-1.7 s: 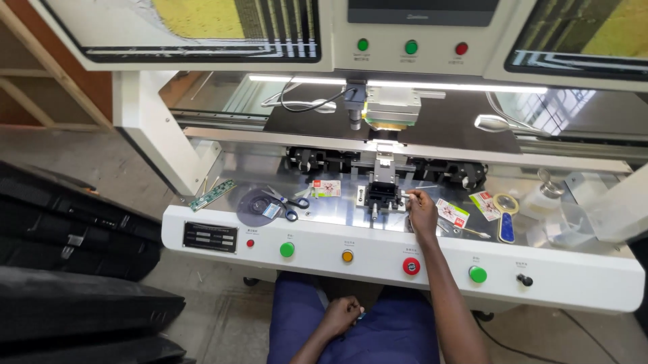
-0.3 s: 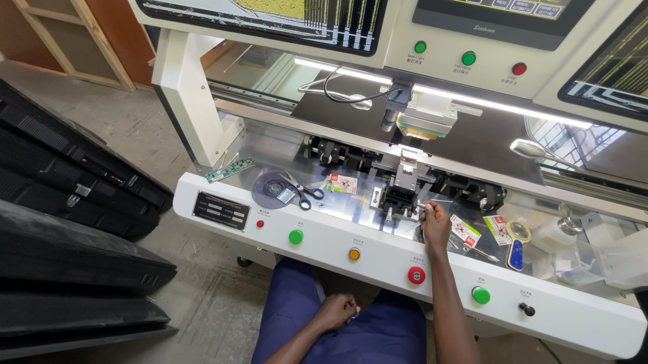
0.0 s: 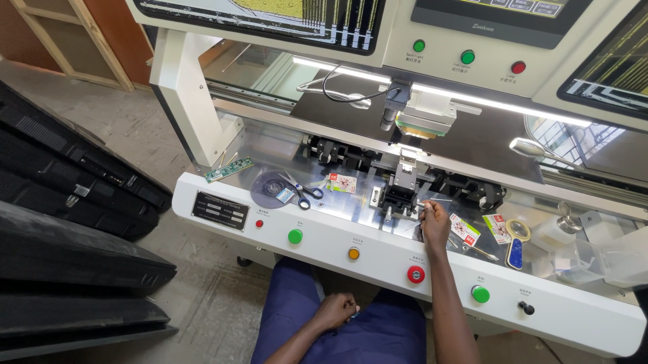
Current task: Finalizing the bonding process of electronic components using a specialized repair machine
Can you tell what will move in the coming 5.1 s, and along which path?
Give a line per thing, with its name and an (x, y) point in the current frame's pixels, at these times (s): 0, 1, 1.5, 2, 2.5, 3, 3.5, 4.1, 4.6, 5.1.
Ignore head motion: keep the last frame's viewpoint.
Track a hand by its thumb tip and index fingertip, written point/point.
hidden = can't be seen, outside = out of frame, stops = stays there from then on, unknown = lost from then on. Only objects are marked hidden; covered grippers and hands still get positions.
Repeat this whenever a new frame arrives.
right hand: (428, 203)/(420, 203) (428, 204)/(424, 200) (429, 204)/(426, 200) (433, 206)/(430, 201) (435, 207)/(432, 201) (434, 207)/(433, 201) (434, 207)/(433, 201) (434, 207)/(432, 201) (434, 207)/(432, 201) (434, 207)/(427, 217)

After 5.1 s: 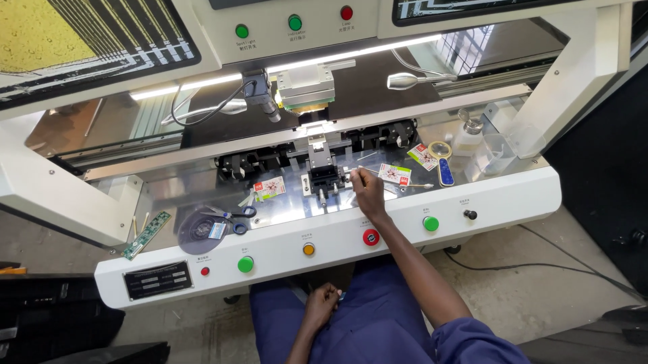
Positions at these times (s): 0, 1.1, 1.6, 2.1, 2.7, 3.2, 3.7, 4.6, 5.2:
right hand: (353, 171)/(351, 183) (334, 185)/(342, 203) stops

